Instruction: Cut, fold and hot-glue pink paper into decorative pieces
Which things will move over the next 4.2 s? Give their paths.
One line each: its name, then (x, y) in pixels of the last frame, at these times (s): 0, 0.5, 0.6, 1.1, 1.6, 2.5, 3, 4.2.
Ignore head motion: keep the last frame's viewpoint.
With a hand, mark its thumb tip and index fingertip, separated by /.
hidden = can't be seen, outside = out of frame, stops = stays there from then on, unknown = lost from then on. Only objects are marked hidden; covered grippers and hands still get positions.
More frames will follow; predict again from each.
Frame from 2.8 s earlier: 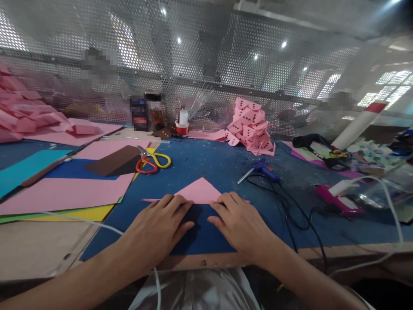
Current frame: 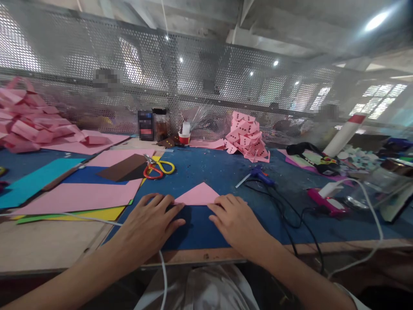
left hand: (183, 220)/(185, 208) (191, 217)/(196, 207) (190, 215)/(196, 207) (188, 199)/(191, 202) (197, 194)/(195, 196) (198, 195)/(198, 195) stops
right hand: (213, 216)/(210, 209) (203, 214)/(201, 209) (206, 212)/(204, 208) (213, 198)/(214, 199) (207, 196)/(207, 197) stops

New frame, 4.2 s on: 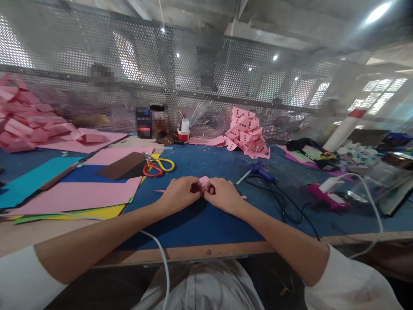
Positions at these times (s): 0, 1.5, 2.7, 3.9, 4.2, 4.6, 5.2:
left hand: (198, 191)/(199, 191) (192, 193)/(198, 192) (193, 190)/(197, 191) (186, 194)/(197, 191) (195, 190)/(197, 191) (190, 191)/(197, 189) (189, 192)/(196, 190)
right hand: (208, 193)/(208, 193) (215, 196)/(208, 194) (216, 194)/(209, 192) (222, 197)/(208, 193) (215, 193)/(208, 192) (220, 195)/(208, 192) (218, 195)/(209, 191)

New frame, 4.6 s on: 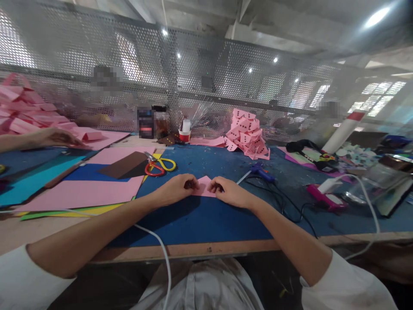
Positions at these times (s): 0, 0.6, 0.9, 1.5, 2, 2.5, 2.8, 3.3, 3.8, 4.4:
left hand: (191, 191)/(198, 189) (190, 192)/(197, 189) (188, 193)/(198, 189) (185, 193)/(196, 190) (191, 190)/(196, 190) (182, 192)/(196, 190) (197, 191)/(196, 190) (191, 191)/(196, 189) (186, 192)/(194, 190) (180, 192)/(191, 190)

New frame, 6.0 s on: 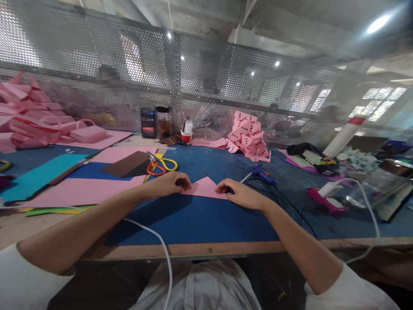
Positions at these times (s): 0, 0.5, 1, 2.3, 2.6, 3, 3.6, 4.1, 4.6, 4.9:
left hand: (180, 190)/(189, 189) (183, 193)/(189, 190) (181, 192)/(189, 191) (175, 189)/(182, 189) (171, 189)/(181, 190) (175, 191)/(182, 190) (167, 190)/(178, 191) (164, 189)/(174, 190) (175, 189)/(177, 188) (170, 189)/(174, 188)
right hand: (231, 196)/(216, 192) (227, 197)/(216, 192) (235, 198)/(219, 193) (238, 197)/(221, 193) (239, 197)/(221, 193) (236, 198)/(221, 193) (241, 199)/(222, 193) (243, 199)/(223, 194) (238, 197)/(223, 194) (243, 198)/(224, 196)

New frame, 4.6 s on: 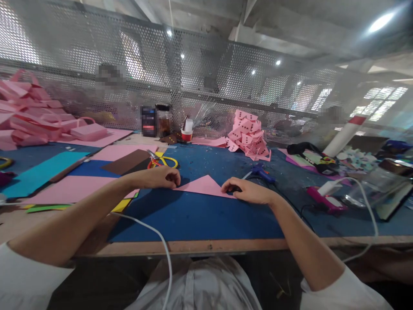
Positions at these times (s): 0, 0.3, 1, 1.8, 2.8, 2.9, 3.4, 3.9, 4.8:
pink paper triangle with rolled edge: (206, 186) (207, 186) (206, 186) (208, 181) (207, 171) (207, 175) (202, 189) (202, 193) (201, 173)
left hand: (176, 187)/(177, 186) (170, 187)/(174, 186) (156, 184)/(165, 184) (193, 177)/(192, 179) (199, 172)/(196, 177) (199, 174)/(198, 179) (197, 185)/(200, 182) (191, 189)/(198, 186) (188, 175)/(190, 171)
right hand: (238, 195)/(223, 192) (243, 196)/(224, 194) (247, 196)/(227, 197) (223, 189)/(224, 189) (228, 175)/(222, 163) (227, 180)/(217, 170) (213, 198)/(212, 195) (208, 204)/(210, 200) (261, 174)/(265, 171)

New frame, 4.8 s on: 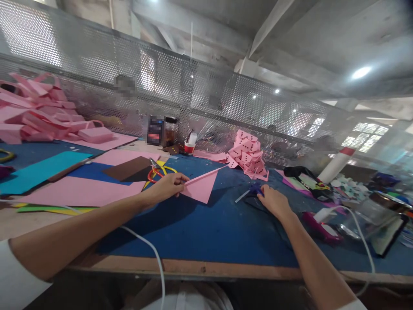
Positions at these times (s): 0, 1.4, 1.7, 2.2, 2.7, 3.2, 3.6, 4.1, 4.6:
pink paper triangle with rolled edge: (201, 187) (206, 176) (208, 176) (208, 177) (209, 176) (209, 176) (208, 178) (206, 179) (205, 181)
blue hot glue gun: (257, 189) (211, 193) (209, 194) (209, 195) (209, 195) (210, 194) (213, 193) (217, 188) (222, 186)
right hand: (259, 193)/(263, 191) (209, 200)/(214, 202) (207, 203)/(213, 203) (207, 203)/(211, 201) (208, 205)/(211, 201) (209, 203)/(213, 201) (211, 200)/(218, 201) (215, 196)/(221, 199) (219, 193)/(225, 196)

